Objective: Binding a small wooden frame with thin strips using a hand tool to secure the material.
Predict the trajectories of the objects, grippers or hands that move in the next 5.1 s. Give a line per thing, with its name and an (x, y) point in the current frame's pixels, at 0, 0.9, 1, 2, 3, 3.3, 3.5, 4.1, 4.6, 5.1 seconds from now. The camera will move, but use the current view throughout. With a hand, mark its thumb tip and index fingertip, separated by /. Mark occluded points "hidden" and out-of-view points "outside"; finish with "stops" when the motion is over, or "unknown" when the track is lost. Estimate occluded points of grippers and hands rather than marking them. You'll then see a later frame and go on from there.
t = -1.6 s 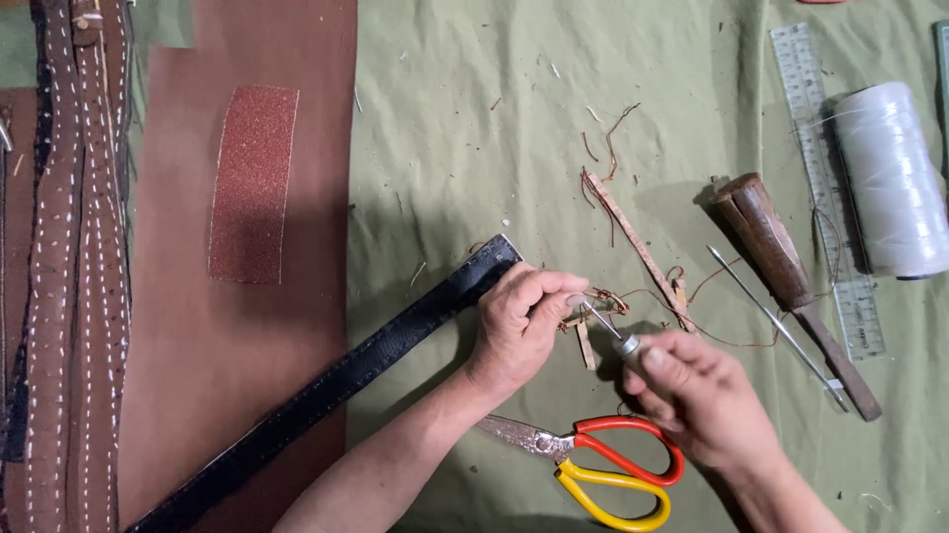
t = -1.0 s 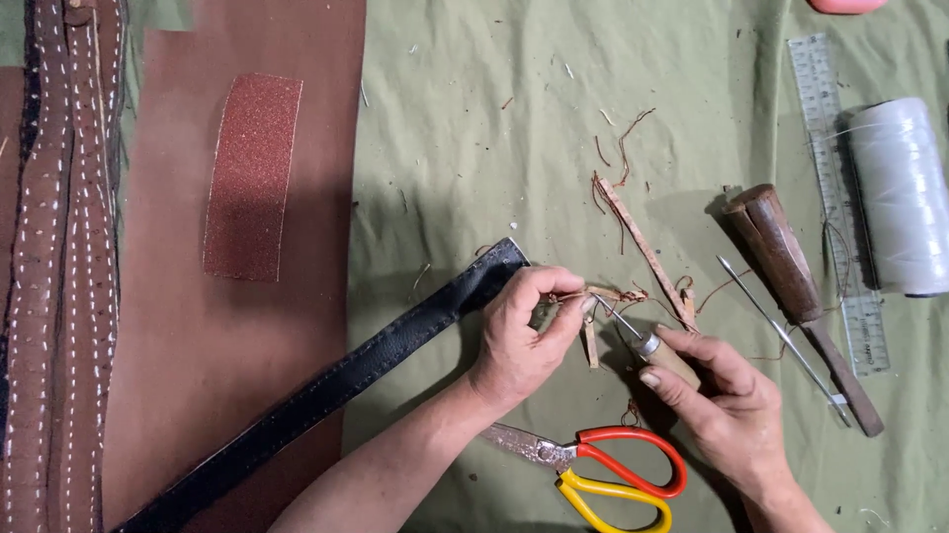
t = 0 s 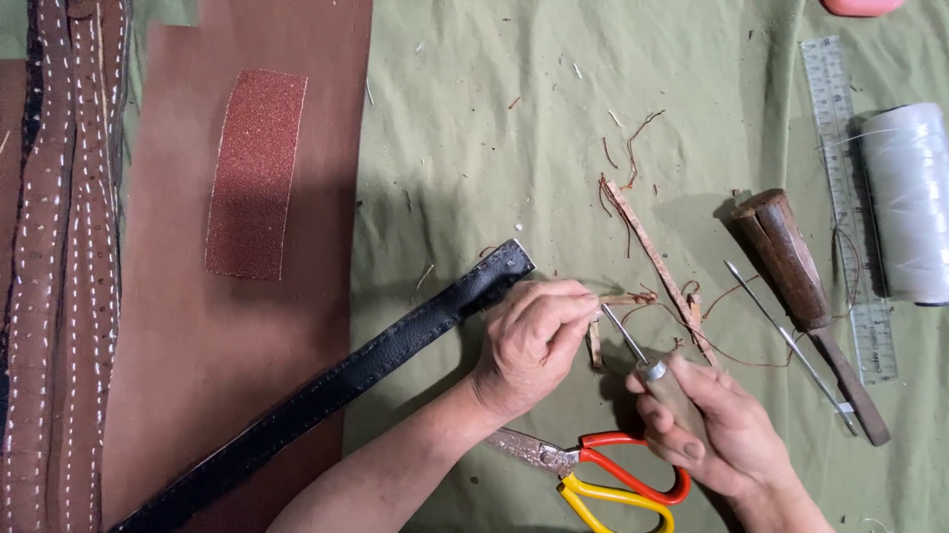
small wire-bound wooden frame: (608, 301) (598, 310) (595, 303) (609, 319) (614, 316) (613, 316) (613, 318) (606, 316) (608, 312) (616, 322)
left hand: (586, 304)/(592, 305) (573, 299)/(576, 292) (567, 295)/(565, 290) (579, 302)/(581, 298) (579, 303)/(587, 289) (578, 302)/(593, 288) (576, 301)/(595, 286) (571, 305)/(599, 289) (576, 303)/(599, 287) (592, 312)/(606, 296)
right hand: (676, 361)/(629, 387) (647, 403)/(666, 364) (649, 406)/(668, 374) (657, 405)/(676, 364) (659, 397)/(679, 361) (660, 397)/(680, 364) (657, 393)/(674, 363) (650, 399)/(661, 367) (670, 375)/(647, 355) (670, 393)/(661, 341)

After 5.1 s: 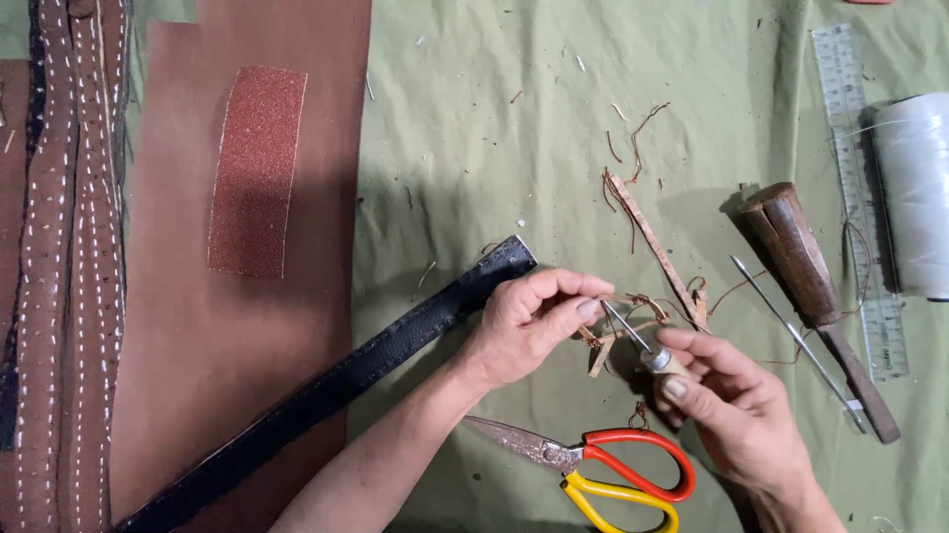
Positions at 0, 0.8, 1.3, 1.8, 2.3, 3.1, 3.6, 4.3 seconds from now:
awl with wooden handle: (658, 360) (653, 363) (656, 363) (645, 379) (652, 357) (652, 355) (652, 363) (646, 361)
small wire-bound wooden frame: (617, 318) (618, 326) (616, 327) (613, 323) (609, 315) (603, 310) (601, 314) (596, 315)
left hand: (593, 308)/(607, 292) (593, 320)/(607, 302) (605, 327)/(607, 314) (605, 328)/(603, 317) (607, 331)/(607, 309) (609, 332)/(602, 303) (587, 299)/(597, 290) (576, 300)/(583, 285)
right hand: (673, 390)/(664, 337) (655, 396)/(656, 352) (661, 395)/(665, 352) (667, 395)/(642, 375) (654, 385)/(666, 346) (660, 377)/(653, 348) (658, 401)/(668, 353) (652, 402)/(662, 356)

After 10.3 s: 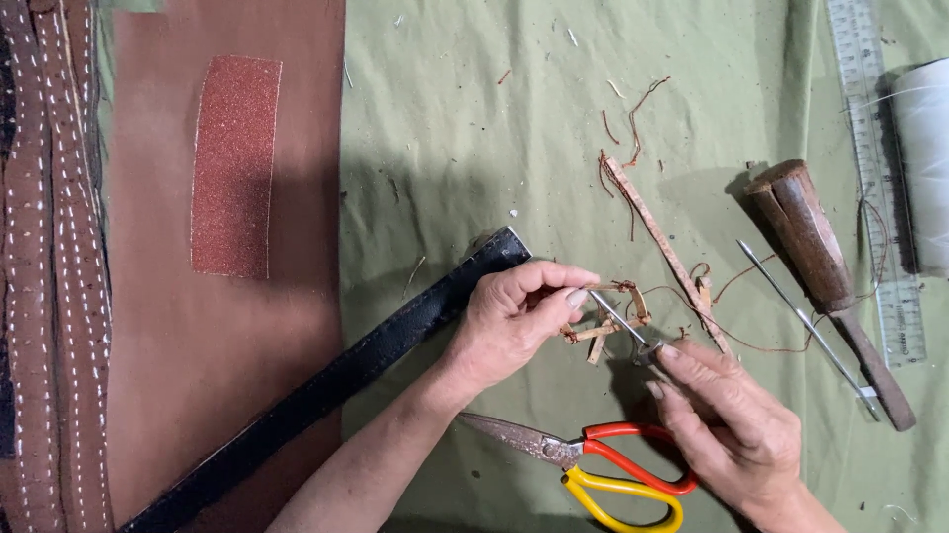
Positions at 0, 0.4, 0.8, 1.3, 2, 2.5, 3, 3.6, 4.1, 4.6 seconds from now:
awl with wooden handle: (649, 352) (650, 352) (641, 361) (648, 349) (645, 370) (642, 374) (637, 374) (646, 361) stops
small wire-bound wooden frame: (602, 311) (599, 318) (597, 320) (603, 317) (594, 332) (594, 333) (594, 330) (607, 311) (600, 311) (608, 305)
left hand: (572, 296)/(594, 283) (575, 305)/(592, 293) (569, 305)/(588, 293) (583, 306)/(594, 289) (585, 323)/(590, 306) (584, 324)/(588, 309) (583, 319)/(585, 309) (589, 322)/(594, 298) (572, 303)/(588, 298) (564, 299)/(575, 294)
right hand: (659, 390)/(672, 353) (676, 390)/(663, 338) (654, 400)/(665, 356) (659, 386)/(669, 353) (676, 389)/(632, 359) (667, 394)/(634, 364) (655, 394)/(632, 364) (671, 382)/(642, 349) stops

